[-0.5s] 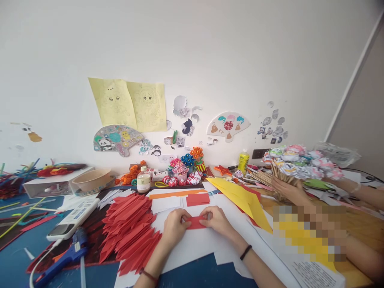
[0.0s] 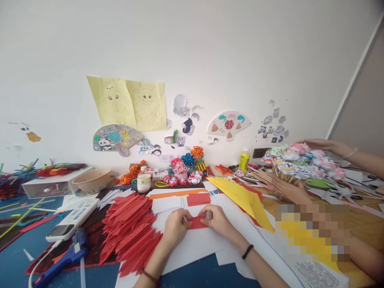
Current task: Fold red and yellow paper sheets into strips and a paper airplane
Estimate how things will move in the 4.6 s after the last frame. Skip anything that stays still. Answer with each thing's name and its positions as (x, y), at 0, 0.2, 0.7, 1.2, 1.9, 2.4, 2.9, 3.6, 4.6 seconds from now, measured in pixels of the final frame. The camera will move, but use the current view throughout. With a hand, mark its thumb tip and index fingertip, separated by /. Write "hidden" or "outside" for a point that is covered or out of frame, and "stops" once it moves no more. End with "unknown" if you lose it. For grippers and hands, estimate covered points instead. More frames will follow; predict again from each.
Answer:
left hand: (187, 223)/(191, 221) (187, 222)/(195, 221) (189, 222)/(192, 227) (193, 223)/(193, 225) (194, 225)/(191, 228) (194, 228)/(191, 230) stops
right hand: (202, 220)/(200, 216) (203, 219)/(200, 219) (202, 218)/(200, 222) (202, 217)/(198, 220) (202, 217)/(204, 226) (201, 220)/(204, 228) (203, 219)/(204, 228) (206, 217)/(206, 226) (206, 230)/(192, 221)

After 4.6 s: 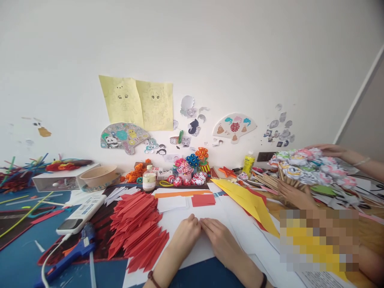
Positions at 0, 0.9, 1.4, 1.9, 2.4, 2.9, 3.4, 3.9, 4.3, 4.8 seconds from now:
left hand: (197, 229)/(197, 231) (194, 223)/(192, 229) (194, 222)/(197, 223) (193, 219)/(194, 224) (192, 221)/(193, 224) (193, 226)/(192, 230) (196, 222)/(194, 226) (201, 227)/(197, 230) (200, 229)/(198, 232) (197, 218)/(195, 224)
right hand: (213, 230)/(199, 221) (218, 224)/(211, 220) (208, 221)/(207, 223) (202, 219)/(200, 219) (207, 219)/(204, 224) (208, 220)/(207, 228) (207, 217)/(205, 225) (205, 220)/(205, 229) (204, 221)/(206, 231) (208, 217)/(207, 225)

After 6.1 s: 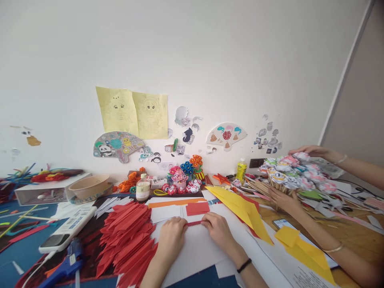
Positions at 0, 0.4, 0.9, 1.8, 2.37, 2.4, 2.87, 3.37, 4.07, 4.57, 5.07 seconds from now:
red paper piece: (194, 223) (195, 216) (195, 216) (196, 213) (196, 212) (196, 212) (194, 211) (121, 220) hidden hidden hidden
left hand: (184, 225)/(187, 228) (183, 220)/(185, 221) (182, 222)/(185, 227) (185, 214)/(185, 221) (183, 212)/(184, 217) (183, 213)/(184, 217) (182, 211)/(182, 215) (111, 213)/(111, 218) (140, 262)/(147, 259) unknown
right hand: (204, 220)/(203, 226) (208, 214)/(203, 216) (208, 210)/(204, 212) (207, 210)/(206, 212) (208, 209)/(206, 210) (208, 209)/(206, 210) (206, 211)/(205, 214) (203, 215)/(201, 220) (210, 232)/(202, 234) unknown

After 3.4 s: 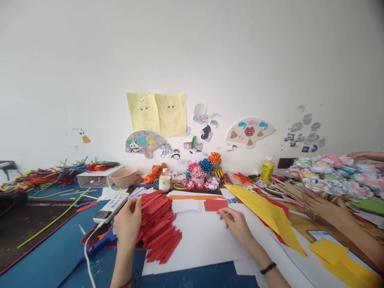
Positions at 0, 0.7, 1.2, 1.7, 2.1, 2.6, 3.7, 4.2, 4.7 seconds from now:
red paper piece: (215, 205) (215, 205) (215, 205) (215, 205) (220, 204) (222, 204) (210, 209) (208, 208) (206, 207)
left hand: (140, 198)/(140, 202) (165, 236)/(170, 236) unknown
right hand: (220, 210)/(218, 215) (226, 224)/(218, 225) unknown

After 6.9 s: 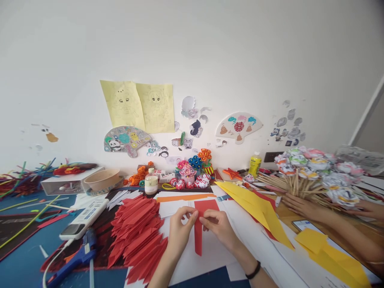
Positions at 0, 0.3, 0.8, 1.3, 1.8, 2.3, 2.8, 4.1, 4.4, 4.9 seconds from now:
red paper piece: (198, 234) (198, 234) (198, 234) (200, 232) (203, 228) (206, 223) (209, 217) (207, 217) (206, 211) (201, 219)
left hand: (197, 211)/(198, 215) (196, 211)/(197, 216) (198, 213)/(198, 220) (200, 214)/(200, 226) (203, 216)/(200, 228) (206, 219)/(201, 231) (204, 218)/(203, 235) (205, 218)/(202, 229) (202, 214)/(199, 220) (193, 208)/(189, 220)
right hand: (201, 218)/(201, 226) (200, 218)/(200, 225) (202, 217)/(203, 222) (204, 213)/(206, 219) (207, 211)/(208, 216) (211, 208)/(211, 212) (215, 203)/(215, 206) (212, 206)/(213, 220) (211, 206)/(210, 215) (204, 216)/(203, 228)

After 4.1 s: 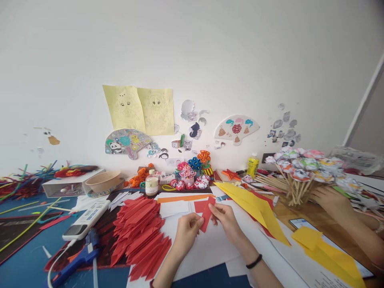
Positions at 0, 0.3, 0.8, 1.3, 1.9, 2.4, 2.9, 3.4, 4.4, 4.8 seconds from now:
red paper piece: (207, 215) (205, 209) (201, 217) (202, 220) (205, 227) (199, 230) (198, 230) stops
left hand: (205, 216)/(202, 227) (201, 213)/(199, 218) (193, 207)/(190, 218) (196, 210)/(189, 221) (199, 212)/(194, 222) (196, 209)/(197, 218) (198, 210)/(199, 219) (198, 212)/(201, 222) (197, 212)/(200, 218) (197, 214)/(199, 219)
right hand: (211, 205)/(212, 218) (211, 205)/(210, 214) (204, 214)/(203, 226) (201, 219)/(200, 219) (201, 217)/(200, 223) (200, 219)/(201, 228) (202, 217)/(204, 225) stops

